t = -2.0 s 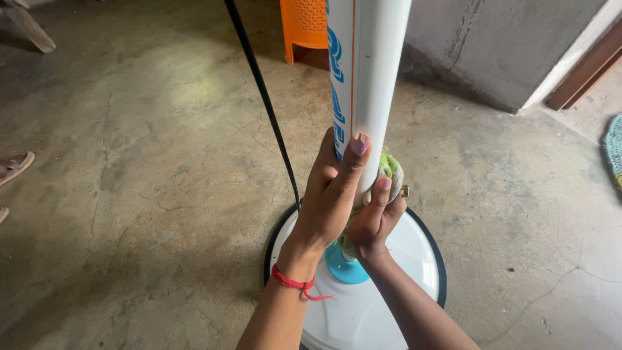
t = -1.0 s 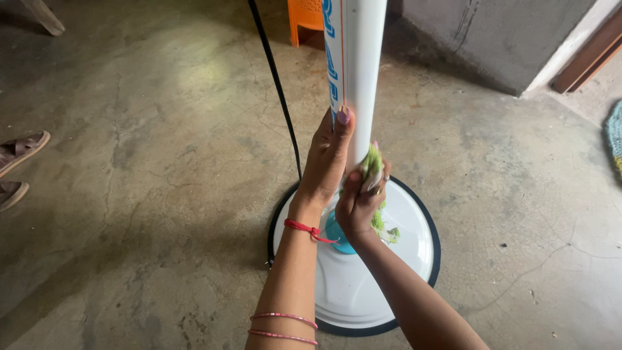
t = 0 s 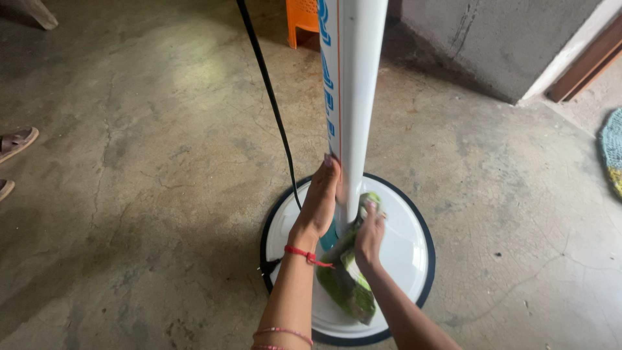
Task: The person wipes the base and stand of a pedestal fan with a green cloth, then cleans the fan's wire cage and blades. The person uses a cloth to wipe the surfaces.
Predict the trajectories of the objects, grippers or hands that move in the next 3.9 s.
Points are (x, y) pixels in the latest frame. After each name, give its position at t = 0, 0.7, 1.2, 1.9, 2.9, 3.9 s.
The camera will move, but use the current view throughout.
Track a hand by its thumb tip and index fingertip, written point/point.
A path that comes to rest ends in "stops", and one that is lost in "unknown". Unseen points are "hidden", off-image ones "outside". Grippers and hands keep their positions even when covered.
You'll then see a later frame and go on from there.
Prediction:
green and grey cloth: (350, 272) (374, 214) (422, 251) (383, 293) (370, 186) (358, 206)
left hand: (331, 159)/(346, 154) (335, 154)/(348, 142) (338, 212)/(333, 193) (356, 293)/(361, 289) (316, 165)/(348, 147) (355, 171)/(352, 151)
right hand: (374, 202)/(361, 200) (336, 202)/(341, 195) (377, 252)/(379, 217) (447, 309)/(423, 251) (384, 178)/(368, 170) (339, 195)/(368, 190)

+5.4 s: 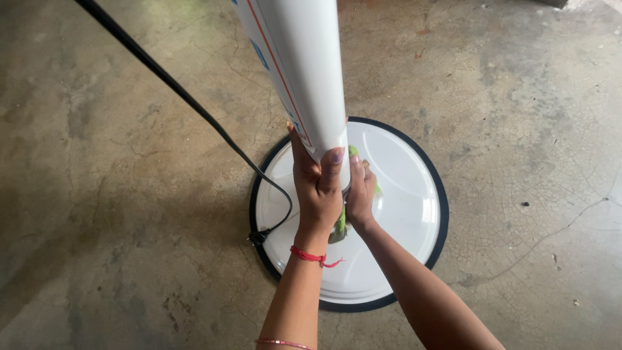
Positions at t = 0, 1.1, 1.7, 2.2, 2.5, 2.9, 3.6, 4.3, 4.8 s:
green and grey cloth: (343, 214) (396, 233) (439, 265) (435, 249) (437, 249) (449, 267) (430, 206) (447, 207) (440, 225)
turquoise plastic pole collar: (357, 217) (357, 217) (361, 211) (358, 199) (357, 203) (355, 200) (369, 202) (370, 194) (368, 191)
left hand: (337, 152)/(300, 119) (316, 155)/(310, 125) (375, 234)/(328, 209) (375, 206)/(323, 199) (349, 209)/(328, 193) (333, 206)/(331, 194) (336, 208)/(340, 195) (343, 199)/(339, 188) (340, 196)/(341, 186)
right hand: (357, 162)/(342, 167) (352, 229)/(351, 197) (382, 243)/(394, 221) (394, 236)/(400, 212) (397, 234)/(399, 214) (410, 246)/(412, 225) (376, 201)/(376, 174) (410, 186)/(408, 169) (391, 208)/(395, 186)

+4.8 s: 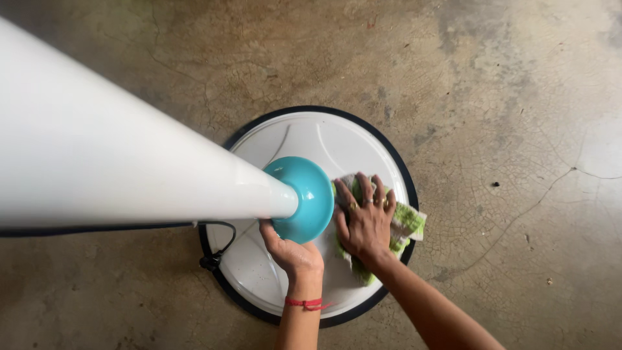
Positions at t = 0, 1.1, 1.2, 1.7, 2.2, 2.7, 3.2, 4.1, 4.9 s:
green and grey cloth: (394, 226) (310, 330) (284, 329) (223, 222) (254, 178) (205, 203) (222, 258) (312, 288) (223, 217)
turquoise plastic pole collar: (299, 199) (255, 233) stops
left hand: (260, 215)/(267, 196) (184, 287)/(181, 270) (158, 299)/(159, 280) (165, 312)/(155, 287) (159, 318)/(144, 292) (138, 332)/(146, 295) (105, 349)/(127, 301) (136, 341)/(153, 298) (188, 326)/(173, 299)
right hand: (336, 212)/(339, 182) outside/(239, 329) outside/(209, 322) (188, 216)/(192, 192) (200, 166)/(207, 147) (147, 218)/(157, 202) (176, 302)/(176, 282) (289, 341)/(265, 342) (161, 229)/(166, 206)

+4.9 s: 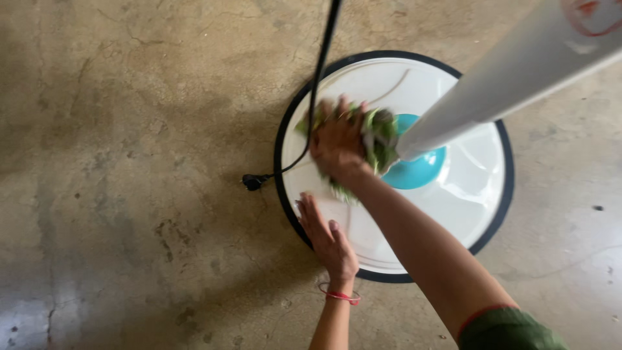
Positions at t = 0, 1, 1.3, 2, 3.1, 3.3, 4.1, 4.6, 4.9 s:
green and grey cloth: (367, 142) (436, 231) (522, 210) (509, 136) (445, 292) (481, 263) (521, 246) (489, 163) (455, 161)
turquoise plastic pole collar: (411, 156) (411, 156) (411, 156) (411, 156) (411, 156) (411, 156) (433, 162) (413, 164) (403, 173)
left hand: (334, 221)/(308, 195) (348, 212)/(321, 188) (429, 253)/(368, 192) (429, 250)/(375, 189) (384, 205)/(354, 191) (381, 182)/(364, 173) (405, 124)/(398, 137) (393, 122)/(393, 131) (389, 122)/(396, 134)
right hand: (310, 129)/(313, 111) (373, 257)/(361, 231) (496, 168)/(487, 154) (458, 102)/(457, 85) (399, 308)/(379, 288) (449, 251)/(437, 226) (474, 227)/(471, 199) (512, 127)/(515, 101) (470, 106)/(460, 86)

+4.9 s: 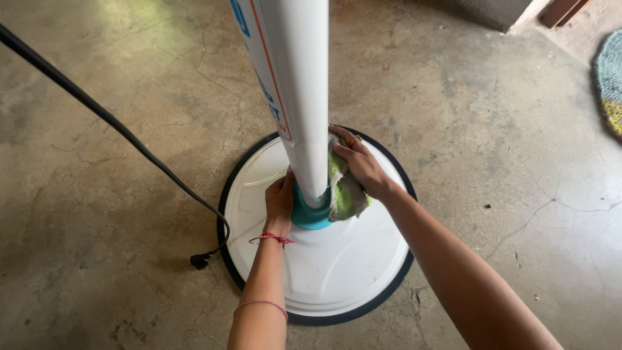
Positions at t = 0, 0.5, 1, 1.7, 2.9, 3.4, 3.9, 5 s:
green and grey cloth: (345, 187) (365, 167) (343, 195) (347, 206) (352, 221) (366, 246) (353, 243) (343, 233)
turquoise plastic pole collar: (312, 209) (316, 196) (312, 202) (306, 205) (311, 187) stops
left hand: (290, 170)/(302, 177) (295, 155)/(301, 161) (282, 152)/(294, 164) (288, 167)/(299, 170) (271, 180)/(279, 172) (273, 179)/(285, 177) (267, 177)/(279, 174) (273, 180)/(279, 179)
right hand: (336, 143)/(327, 130) (340, 118)/(328, 113) (321, 135)/(318, 136) (317, 162)/(316, 153) (324, 182)/(326, 162) (335, 208)/(335, 204) (327, 204)/(326, 196) (299, 233)/(295, 222)

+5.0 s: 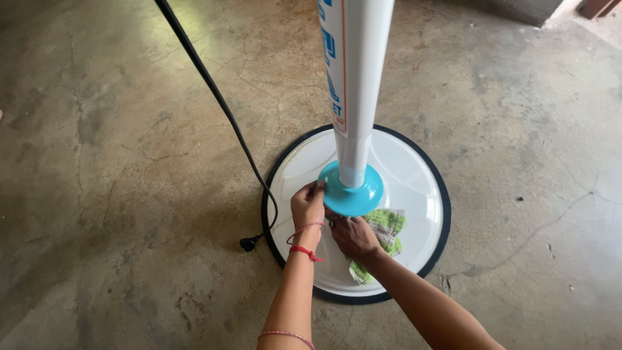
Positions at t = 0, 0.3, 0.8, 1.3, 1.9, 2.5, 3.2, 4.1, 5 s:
green and grey cloth: (380, 236) (402, 249) (409, 246) (408, 233) (412, 189) (399, 274) (376, 284) (546, 98) hidden
left hand: (321, 181)/(326, 181) (323, 181)/(328, 182) (326, 185)/(332, 186) (324, 191)/(322, 185) (346, 195)/(325, 183) (312, 241)/(300, 225) (310, 251)/(306, 237) (384, 117)/(375, 69) outside
right hand: (339, 233)/(336, 222) (366, 238)/(352, 222) (375, 238)/(360, 226) (373, 204)/(372, 180) (408, 162)/(413, 145) (371, 241)/(385, 216) (334, 307)/(315, 274) (531, 77)/(499, 32) unknown

